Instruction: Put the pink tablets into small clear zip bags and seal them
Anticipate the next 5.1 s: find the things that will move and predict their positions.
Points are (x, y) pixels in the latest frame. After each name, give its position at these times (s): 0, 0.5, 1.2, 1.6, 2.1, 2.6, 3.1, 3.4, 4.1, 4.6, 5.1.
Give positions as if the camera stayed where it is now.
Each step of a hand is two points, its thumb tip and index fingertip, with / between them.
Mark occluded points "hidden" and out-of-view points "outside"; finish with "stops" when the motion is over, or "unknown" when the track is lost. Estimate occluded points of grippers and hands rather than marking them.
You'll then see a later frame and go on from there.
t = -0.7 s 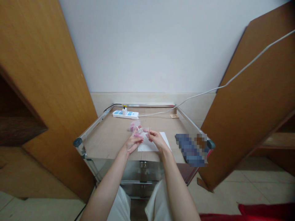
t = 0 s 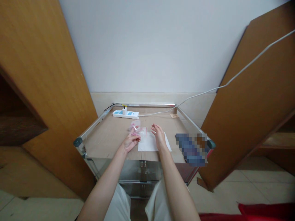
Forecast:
small clear zip bag: (140, 132) (142, 135) (143, 134) (143, 135) (144, 134) (138, 126) (142, 128) (144, 129) (144, 139) stops
bunch of pink tablets: (136, 134) (141, 136) (146, 139) stops
left hand: (140, 137)/(138, 127) (145, 140)/(143, 129) (144, 139)/(142, 129) (145, 138)/(145, 128) (145, 138)/(146, 128) (142, 128)/(141, 127) (135, 127)/(139, 127) (138, 131)/(140, 132) (140, 132)/(141, 133) stops
right hand: (156, 126)/(153, 124) (151, 126)/(145, 127) (153, 127)/(146, 127) (152, 127)/(147, 127) (153, 128)/(148, 127) (148, 129)/(146, 131) (150, 130)/(149, 131) (151, 129)/(151, 131) (150, 135)/(149, 137) (148, 132)/(147, 135) (148, 133)/(146, 135)

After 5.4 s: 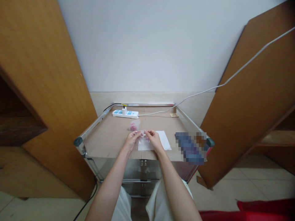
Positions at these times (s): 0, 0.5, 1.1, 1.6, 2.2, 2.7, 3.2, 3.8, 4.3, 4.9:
small clear zip bag: (143, 139) (143, 139) (143, 139) (143, 139) (143, 138) (142, 135) (151, 125) (161, 126) (162, 127) (164, 127)
left hand: (142, 133)/(142, 133) (142, 134)/(142, 133) (142, 134)/(143, 133) (141, 133)/(141, 133) (139, 132)/(141, 131) (136, 130)/(137, 129) (141, 135)/(141, 132) (141, 138)/(143, 135) (140, 138)/(143, 135) (138, 133)/(140, 130)
right hand: (146, 132)/(145, 133) (144, 133)/(143, 134) (145, 133)/(143, 135) (146, 132)/(145, 134) (148, 130)/(145, 132) (150, 130)/(147, 133) (155, 128)/(153, 126) (165, 125)/(163, 123) (167, 130)/(166, 129) (158, 121)/(158, 118)

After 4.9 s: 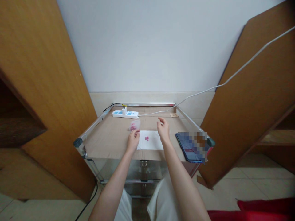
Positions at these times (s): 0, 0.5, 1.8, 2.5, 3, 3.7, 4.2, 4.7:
small clear zip bag: (135, 125) (135, 125) (135, 125) (138, 124) (138, 124) (136, 121) (142, 130) (140, 134)
bunch of pink tablets: (133, 128) (133, 128) (133, 128) hidden hidden (136, 124) (138, 133) (137, 138)
left hand: (139, 133)/(140, 131) (132, 128)/(132, 125) (135, 125)/(135, 124) (142, 122)/(137, 121) (138, 122)/(137, 124) (134, 116)/(134, 118) (135, 128)/(135, 128) (136, 130)/(133, 131)
right hand: (159, 121)/(158, 118) (156, 130)/(155, 128) (156, 131)/(155, 128) (156, 131)/(155, 128) (156, 131)/(155, 128) (156, 131)/(155, 128) (151, 130)/(149, 128) (146, 134)/(145, 134)

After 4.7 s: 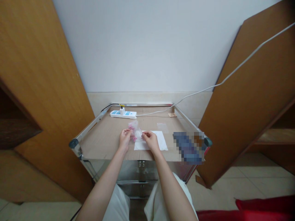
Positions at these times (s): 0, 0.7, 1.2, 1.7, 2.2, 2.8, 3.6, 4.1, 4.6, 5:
bunch of pink tablets: (134, 138) hidden hidden hidden hidden hidden (134, 136) (135, 131) (133, 138) (132, 137)
left hand: (132, 131)/(130, 131) (139, 134)/(139, 135) (138, 134)/(139, 136) (138, 136)/(138, 138) (137, 137)/(137, 138) (136, 135)/(137, 137) (133, 132)/(134, 136) (142, 138)/(144, 135) (140, 139)/(139, 130) (138, 137)/(138, 135)
right hand: (143, 135)/(142, 134) (142, 135)/(140, 135) (140, 136)/(138, 136) (141, 137)/(139, 137) (142, 137)/(141, 139) (143, 137)/(138, 136) (141, 134)/(141, 133) (144, 128)/(143, 129) (142, 132)/(141, 136) (145, 130)/(143, 132)

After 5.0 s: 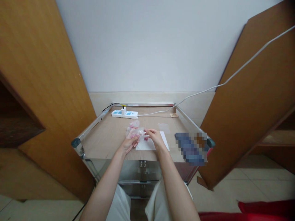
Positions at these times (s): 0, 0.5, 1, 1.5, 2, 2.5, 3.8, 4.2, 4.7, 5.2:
small clear zip bag: (136, 133) (140, 134) (142, 134) (141, 134) (142, 135) (142, 135) (139, 130) (141, 133) (144, 132) (141, 139)
bunch of pink tablets: (134, 137) (137, 137) (141, 135) (143, 136) (145, 136) (145, 137) (146, 137) (146, 137) hidden hidden
left hand: (140, 137)/(139, 135) (142, 137)/(139, 130) (146, 138)/(143, 131) (145, 138)/(142, 130) (145, 139)/(142, 130) (144, 139)/(142, 130) (142, 135)/(139, 125) (137, 130)/(138, 130) (142, 138)/(143, 137) (141, 134)/(142, 135)
right hand: (146, 130)/(144, 132) (152, 127)/(147, 128) (150, 127)/(145, 129) (152, 127)/(146, 129) (152, 127)/(146, 129) (153, 128)/(147, 129) (146, 132)/(147, 133) (149, 131)/(149, 131) (151, 129)/(150, 129) (147, 133)/(146, 134)

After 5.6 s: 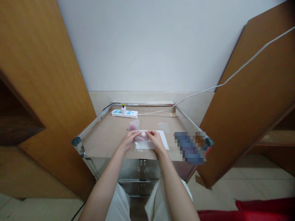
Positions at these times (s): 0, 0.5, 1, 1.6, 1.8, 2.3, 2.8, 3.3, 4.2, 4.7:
small clear zip bag: (142, 139) (142, 140) (141, 140) (141, 141) (142, 141) (142, 140) (142, 139) (142, 139) (143, 128) (162, 126)
left hand: (140, 133)/(142, 134) (141, 134)/(142, 134) (141, 134)/(142, 134) (141, 135)/(142, 135) (142, 135)/(142, 134) (142, 134)/(143, 135) (140, 134)/(142, 134) (139, 132)/(141, 133) (131, 128)/(135, 129) (134, 131)/(135, 131)
right hand: (146, 132)/(146, 134) (145, 133)/(144, 135) (145, 133)/(144, 135) (143, 134)/(143, 136) (143, 134)/(142, 135) (144, 133)/(144, 136) (146, 132)/(145, 136) (146, 131)/(144, 132) (149, 128)/(147, 129) (164, 125)/(163, 124)

